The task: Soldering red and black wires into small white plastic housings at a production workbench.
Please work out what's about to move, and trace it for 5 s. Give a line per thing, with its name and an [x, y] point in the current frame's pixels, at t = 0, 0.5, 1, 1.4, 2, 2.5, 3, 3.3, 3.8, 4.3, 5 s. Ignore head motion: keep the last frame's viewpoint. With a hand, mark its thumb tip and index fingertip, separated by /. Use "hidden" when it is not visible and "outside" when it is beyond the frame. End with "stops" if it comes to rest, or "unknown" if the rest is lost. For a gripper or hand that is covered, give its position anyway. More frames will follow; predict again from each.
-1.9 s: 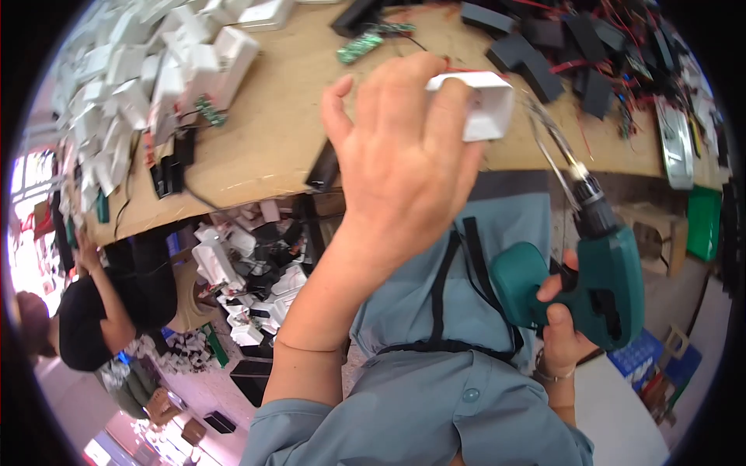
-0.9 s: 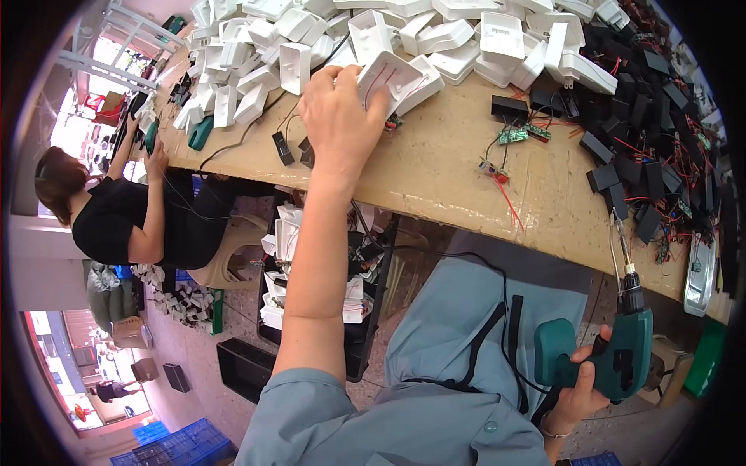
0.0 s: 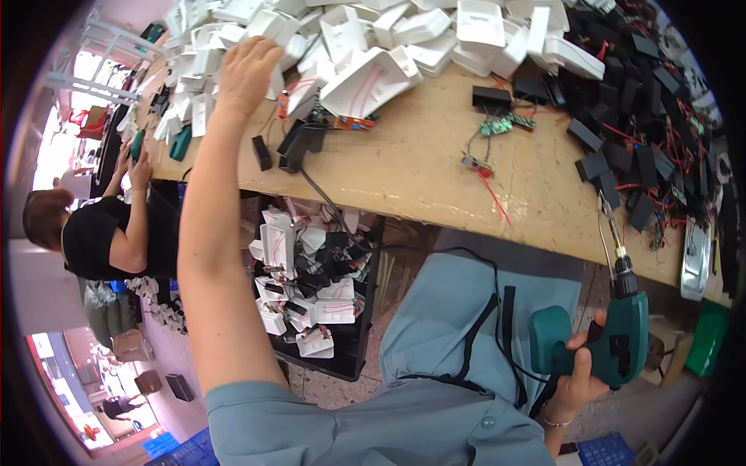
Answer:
green soldering gun: [618, 336] [620, 330] [625, 351] [632, 350] [632, 342] [632, 312] [608, 260] [610, 256] [606, 253] [619, 271] [613, 274]
white plastic housing: [268, 72] [315, 89] [567, 207] stops
black box with wired red circuit board: [491, 99] [491, 99] [491, 99] [491, 99] [486, 96] [468, 141] [474, 142] [475, 145] [476, 148] [479, 154] [487, 172]
left hand: [260, 63]/[279, 49] [281, 99]/[279, 73] [548, 191]/[556, 172] [520, 166]/[529, 149] [486, 193]/[488, 188] [505, 232]/[511, 224] [523, 240]/[534, 236] [525, 238]/[533, 235] [530, 251]/[543, 245] [530, 243]/[542, 236] [536, 265]/[544, 261]
right hand: [584, 347]/[615, 317] [590, 343]/[622, 311] [595, 358]/[628, 331] [601, 362]/[634, 328] [601, 365]/[632, 321] [607, 340]/[625, 285] [597, 298]/[587, 233] [597, 296]/[585, 237] [592, 289]/[579, 236] [598, 304]/[593, 245] [552, 286]/[591, 252]

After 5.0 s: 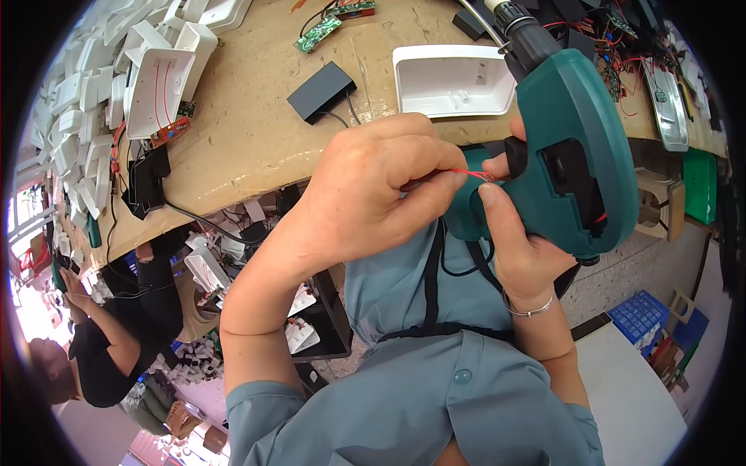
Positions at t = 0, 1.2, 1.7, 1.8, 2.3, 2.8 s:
green soldering gun: [571, 151] [595, 286] [581, 263] [583, 260] [587, 262] [604, 280]
white plastic housing: [453, 82] [467, 81] [474, 74] stops
left hand: [448, 176]/[454, 168] [454, 119]/[452, 107] [467, 87]/[457, 76] unknown
right hand: [486, 194]/[524, 129] [544, 312]/[571, 261] [527, 297]/[550, 246] [527, 294]/[552, 242] [533, 292]/[556, 241] [545, 302]/[575, 254]

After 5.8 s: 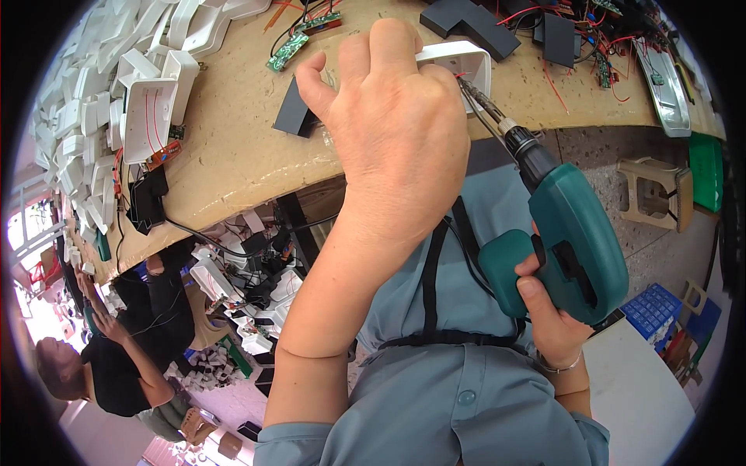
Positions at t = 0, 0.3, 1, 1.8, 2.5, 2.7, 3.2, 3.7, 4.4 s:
green soldering gun: [574, 239] [574, 236] [580, 243] [606, 284] [609, 277] [605, 276] [583, 256] [581, 237] [575, 226]
white plastic housing: [449, 68] [449, 68] [450, 68] [438, 73] [429, 71] [429, 70] [446, 71] [449, 68] hidden
right hand: [524, 289]/[536, 240] [525, 283]/[536, 238] [527, 290]/[548, 232] [543, 311]/[574, 255] [545, 307]/[580, 248] [543, 304]/[576, 247] [529, 292]/[553, 235] [526, 275]/[549, 221] [526, 260]/[537, 226]

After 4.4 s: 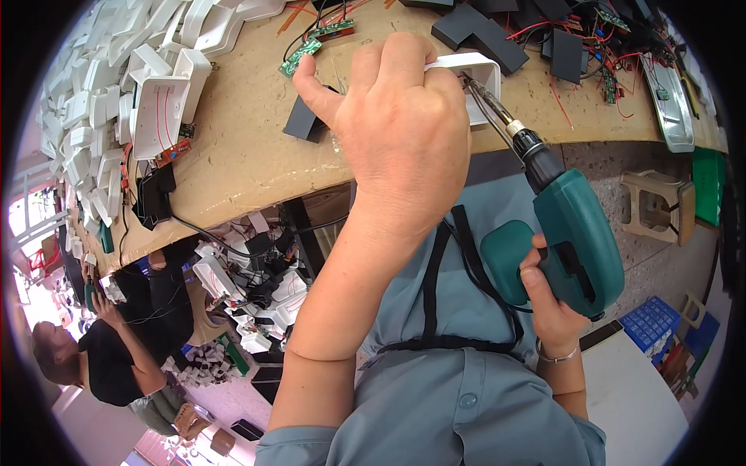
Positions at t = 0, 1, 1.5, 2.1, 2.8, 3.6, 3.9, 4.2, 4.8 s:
green soldering gun: [575, 239] [571, 248] [566, 246] [567, 246] [574, 257] [580, 285] [582, 286] [595, 297] [617, 266]
white plastic housing: hidden [457, 76] [457, 75] [457, 76] [458, 78] [451, 85] [453, 87] [449, 83] [77, 144]
black box with wired red circuit board: hidden [305, 117] [304, 116] [305, 116] [305, 116] [307, 113] [309, 111] [304, 112] [160, 236]
right hand: [525, 271]/[537, 238] [517, 277]/[540, 240] [511, 275]/[531, 245] [513, 275]/[542, 234] [521, 280]/[537, 256] [530, 311]/[554, 261] [529, 313]/[552, 262] [539, 316]/[566, 264] [574, 292]/[607, 238]

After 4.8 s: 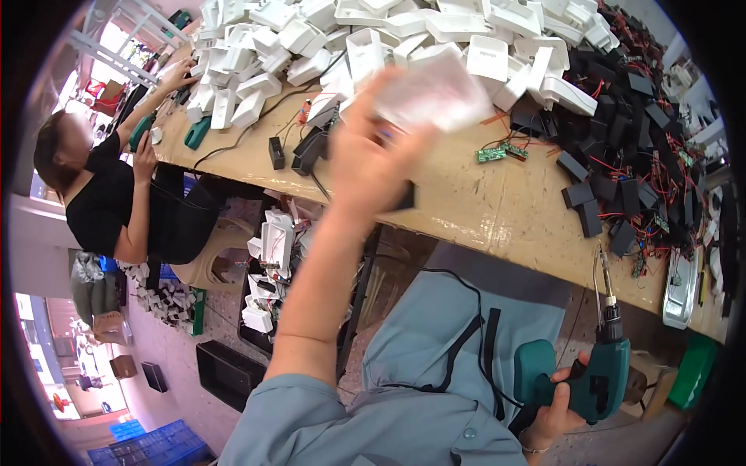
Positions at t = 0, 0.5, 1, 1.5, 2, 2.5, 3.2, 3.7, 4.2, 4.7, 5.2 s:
green soldering gun: [598, 375] [593, 365] [591, 350] [592, 343] [606, 367] [605, 369] [596, 359] [610, 362] [606, 362] [604, 360] [604, 354]
white plastic housing: [434, 96] [349, 74] stops
white plastic housing: hidden hidden hidden [350, 18] [545, 228] stops
black box with wired red circuit board: [400, 196] [315, 144] stops
black box with wired red circuit board: hidden hidden hidden hidden [538, 127] [538, 127] [529, 111] [454, 99] [438, 133] [469, 129] [460, 126]
green circuit board wired to black box: [491, 154] [491, 154] [491, 154] [491, 154] [491, 154] hidden hidden [476, 174] [465, 168] stops
left hand: [434, 130]/[403, 76] [352, 84]/[329, 63] [355, 58]/[339, 56] [346, 8]/[342, 4] [538, 218]/[546, 199] [533, 177]/[536, 159] [515, 119]/[517, 108] [469, 125]/[466, 117] [441, 169]/[424, 167] [504, 183]/[480, 163] [486, 166]/[480, 159]
right hand: [565, 384]/[598, 358] [560, 375]/[593, 348] [556, 359]/[588, 337] [555, 355]/[587, 329] [570, 371]/[607, 347] [570, 373]/[605, 349] [557, 367]/[593, 346] [573, 365]/[609, 342] [569, 366]/[608, 340] [569, 365]/[606, 339] [568, 361]/[604, 334]

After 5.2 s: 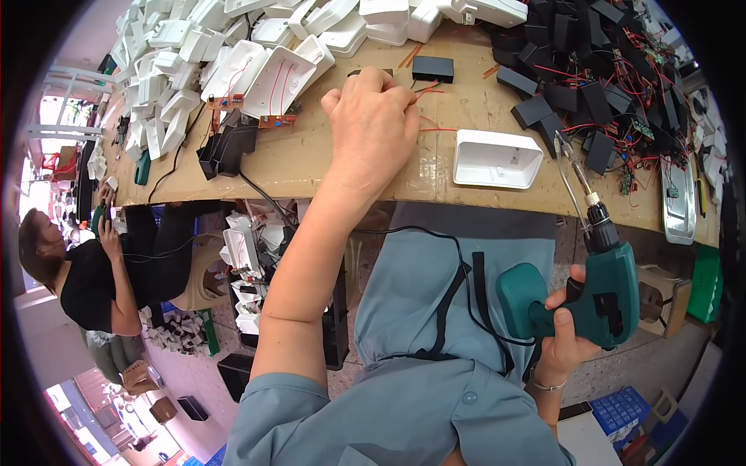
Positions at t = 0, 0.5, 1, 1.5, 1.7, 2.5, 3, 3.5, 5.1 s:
green soldering gun: [604, 291] [605, 241] [579, 177] [597, 204] [610, 230] [622, 263] [639, 184] [642, 177] [642, 176]
black box with wired red circuit board: [371, 73] [341, 163] [345, 125] [382, 142] [398, 140] [420, 149] [414, 147] [416, 147] [405, 152]
left hand: [411, 107]/[404, 101] [268, 96]/[268, 84] [319, 88]/[323, 77] [479, 196]/[484, 186] [483, 201]/[488, 192] [491, 214]/[493, 206] [497, 211]/[498, 203] [491, 206]/[496, 203] [491, 168]/[485, 170]
right hand: [563, 307]/[600, 268] [571, 271]/[592, 216] [560, 204]/[566, 157] [575, 237]/[582, 180] [583, 264]/[595, 208] [565, 283]/[611, 234] [588, 190]/[626, 154] [548, 273]/[570, 260] [587, 207]/[625, 177]

